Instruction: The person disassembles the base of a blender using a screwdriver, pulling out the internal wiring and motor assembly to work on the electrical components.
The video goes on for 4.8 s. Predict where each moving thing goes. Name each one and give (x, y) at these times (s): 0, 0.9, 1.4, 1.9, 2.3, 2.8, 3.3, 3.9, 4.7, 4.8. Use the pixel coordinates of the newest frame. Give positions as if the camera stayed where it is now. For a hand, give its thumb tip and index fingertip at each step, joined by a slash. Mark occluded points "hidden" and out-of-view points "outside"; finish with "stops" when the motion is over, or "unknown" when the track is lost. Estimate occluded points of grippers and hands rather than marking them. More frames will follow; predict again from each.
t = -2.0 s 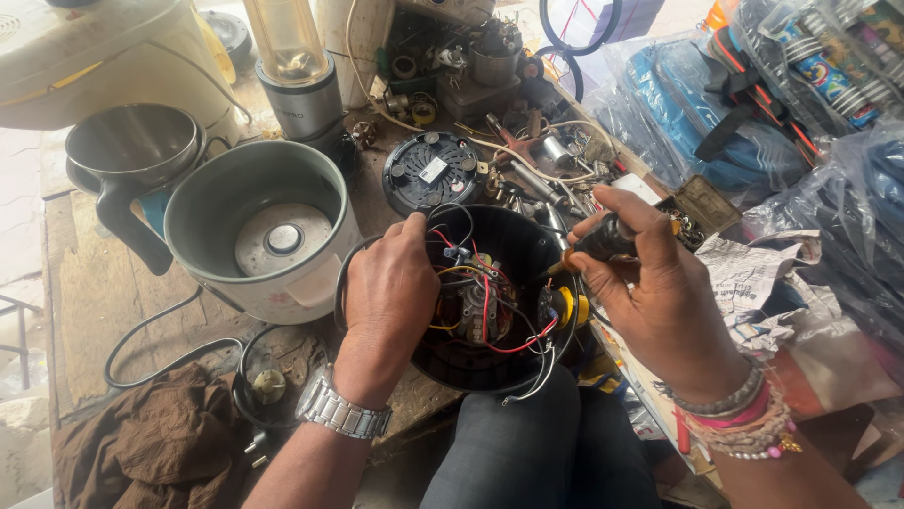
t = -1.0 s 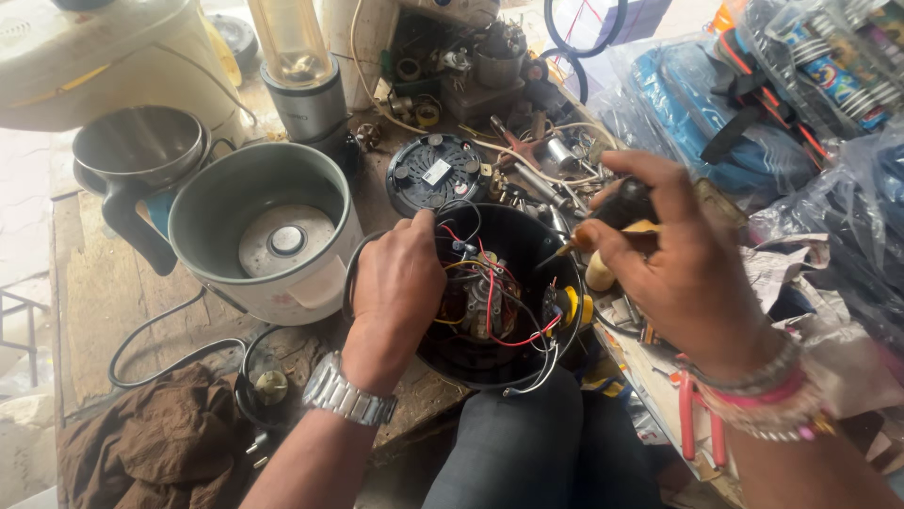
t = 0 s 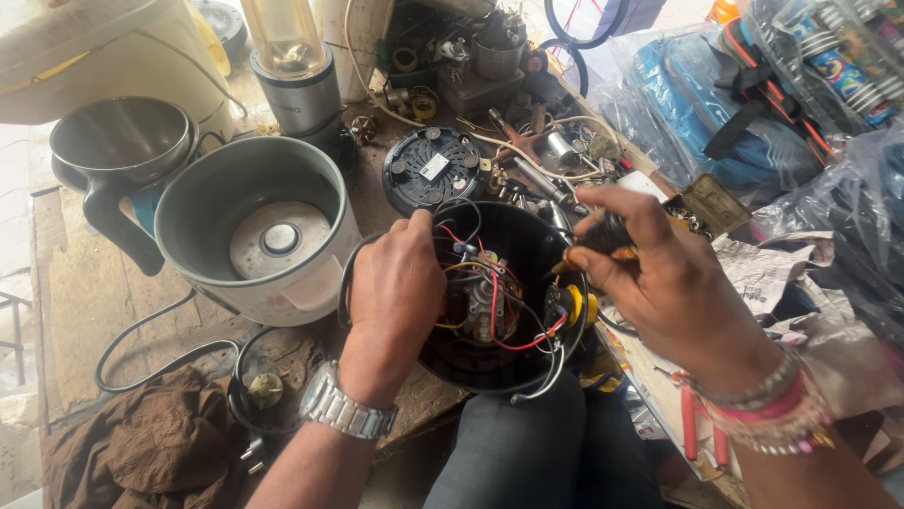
black and orange screwdriver: (578, 254) (567, 273) (577, 265) stops
left hand: (413, 248)/(421, 242) (427, 232)/(436, 224) (420, 237)/(429, 229) (423, 240)/(433, 226) (421, 239)/(434, 221) (423, 238)/(435, 222) (422, 237)/(435, 223) (425, 235)/(436, 218) (424, 239)/(444, 211) (422, 234)/(444, 208)
right hand: (577, 260)/(586, 196) (571, 187)/(561, 205) (614, 166)/(599, 188) (613, 166)/(594, 188) (615, 165)/(597, 186) (614, 163)/(598, 184) (614, 162)/(600, 182) (614, 160)/(598, 179) (609, 153)/(601, 195) (607, 149)/(600, 188)

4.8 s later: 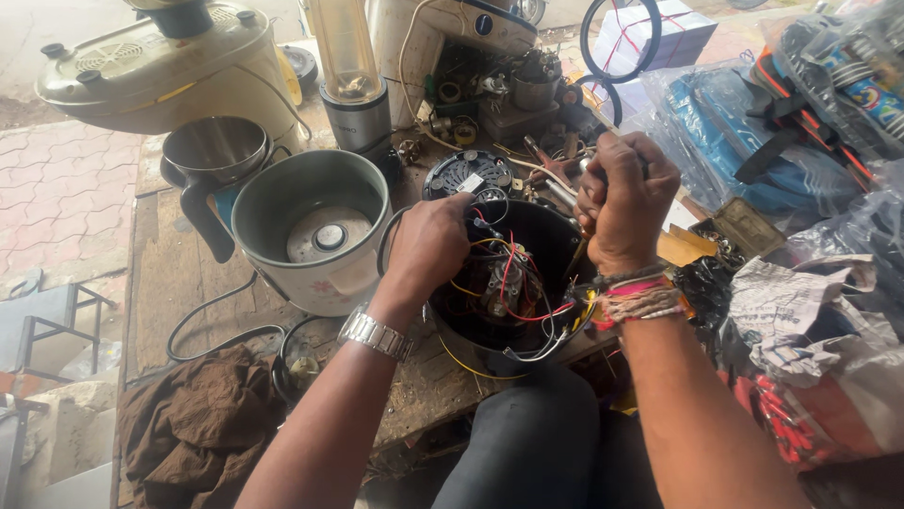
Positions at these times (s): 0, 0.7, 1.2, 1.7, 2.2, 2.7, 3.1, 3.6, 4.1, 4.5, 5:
black and orange screwdriver: (585, 238) (570, 230) (565, 234) (566, 235) (571, 226) (567, 224) (570, 224) (569, 225) (564, 223) (575, 222) (579, 221)
right hand: (605, 137)/(602, 172) (576, 152)/(566, 163) (570, 154)/(567, 171) (561, 157)/(555, 177) (579, 146)/(565, 151) (562, 141)/(553, 142) (575, 149)/(569, 154) (575, 145)/(568, 146) (567, 147)/(566, 148) (585, 143)/(576, 143) (587, 139)/(588, 137)

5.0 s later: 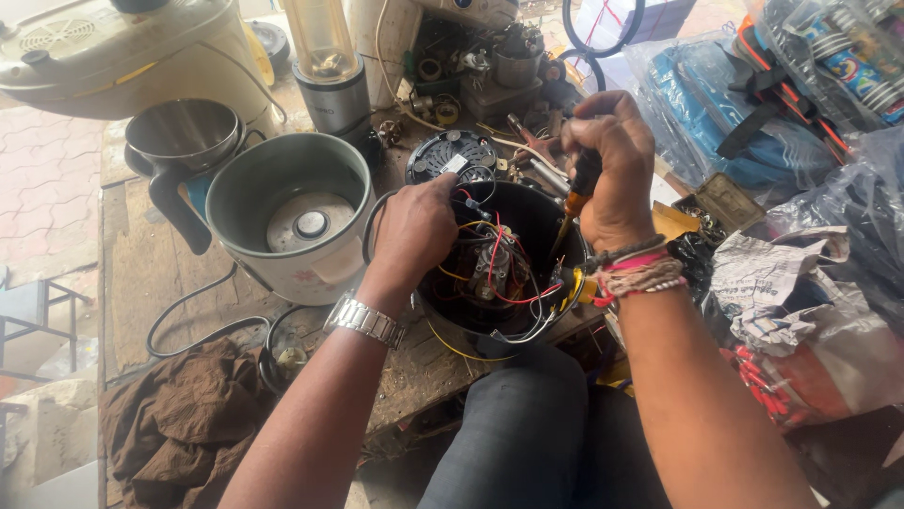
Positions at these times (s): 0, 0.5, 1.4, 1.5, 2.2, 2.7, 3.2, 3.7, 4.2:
black and orange screwdriver: (573, 204) (567, 204) (557, 207) (555, 211) (574, 202) (568, 204) (566, 207) (571, 210) (576, 211)
right hand: (583, 117)/(583, 115) (578, 118)/(575, 125) (560, 123)/(565, 130) (559, 124)/(563, 141) (585, 121)/(587, 116) (577, 124)/(574, 124) (579, 122)/(577, 131) (587, 118)/(580, 137) (597, 119)/(595, 137)

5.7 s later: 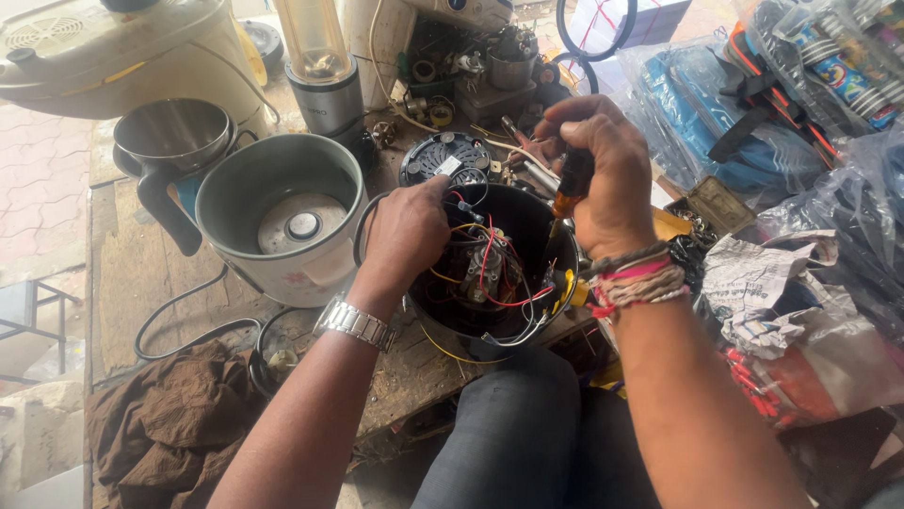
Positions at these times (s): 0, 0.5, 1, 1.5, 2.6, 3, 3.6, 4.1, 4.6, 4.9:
black and orange screwdriver: (562, 205) (571, 205) (563, 208) (563, 210) (553, 216) (549, 221) (554, 203) (629, 219) (601, 262) (592, 264)
left hand: (430, 206)/(443, 192) (430, 205)/(442, 196) (431, 204)/(446, 186) (429, 204)/(443, 192) (429, 203)/(442, 193) (430, 205)/(443, 189) (429, 204)/(442, 194) (432, 219)/(439, 203) (431, 225)/(430, 219) (425, 231)/(427, 217)
right hand: (577, 121)/(564, 123) (584, 120)/(582, 107) (571, 127)/(567, 127) (574, 123)/(577, 129) (560, 124)/(558, 138) (540, 134)/(545, 143) (559, 120)/(549, 122) (737, 109)/(712, 149) (629, 174)/(625, 204) (620, 188)/(619, 210)

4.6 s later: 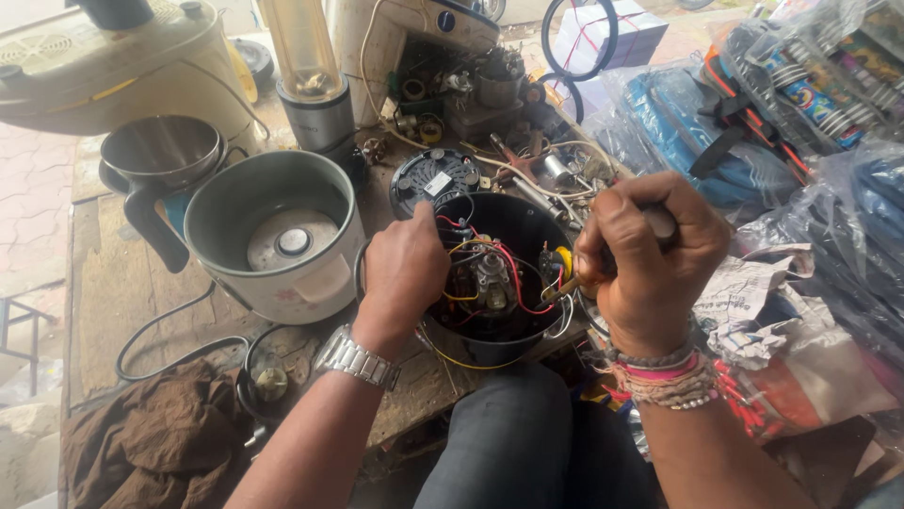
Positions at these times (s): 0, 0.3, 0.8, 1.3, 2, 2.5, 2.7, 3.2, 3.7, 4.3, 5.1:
black and orange screwdriver: (590, 271) (581, 274) (559, 233) (564, 244) (562, 243) (562, 235) (569, 243) (569, 248) (563, 245) (559, 242) (560, 230)
left hand: (424, 235)/(423, 230) (418, 241)/(420, 227) (438, 275)/(406, 225) (440, 283)/(418, 229) (439, 282)/(423, 231) (437, 225)/(423, 205) (437, 227)/(428, 206) (434, 232)/(426, 213) (436, 235)/(430, 220) (437, 237)/(429, 222) (444, 266)/(413, 220)
right hand: (616, 188)/(612, 216) (607, 201)/(606, 222) (568, 156)/(572, 174) (575, 169)/(578, 189) (585, 164)/(565, 193) (578, 159)/(557, 161) (597, 172)/(578, 178) (569, 177)/(563, 171) (561, 172)/(549, 169) (561, 167)/(557, 175) (549, 229)/(560, 156)

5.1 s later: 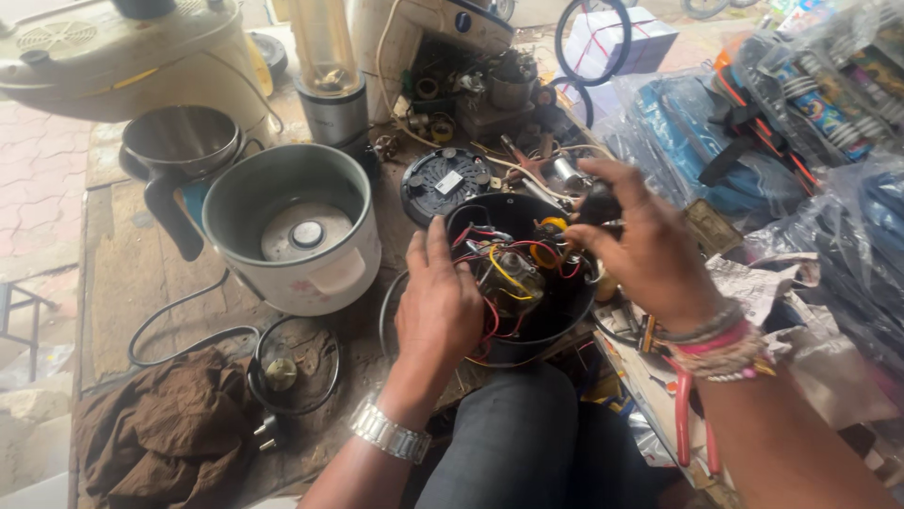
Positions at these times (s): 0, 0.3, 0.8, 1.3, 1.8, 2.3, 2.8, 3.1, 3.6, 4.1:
right hand: (570, 233)/(586, 162) (589, 226)/(614, 152) (580, 229)/(602, 162) (579, 231)/(590, 171) (577, 233)/(587, 173) (577, 232)/(590, 171) (598, 235)/(593, 219) (592, 212)/(617, 198) (568, 244)/(565, 183) (586, 246)/(587, 182)

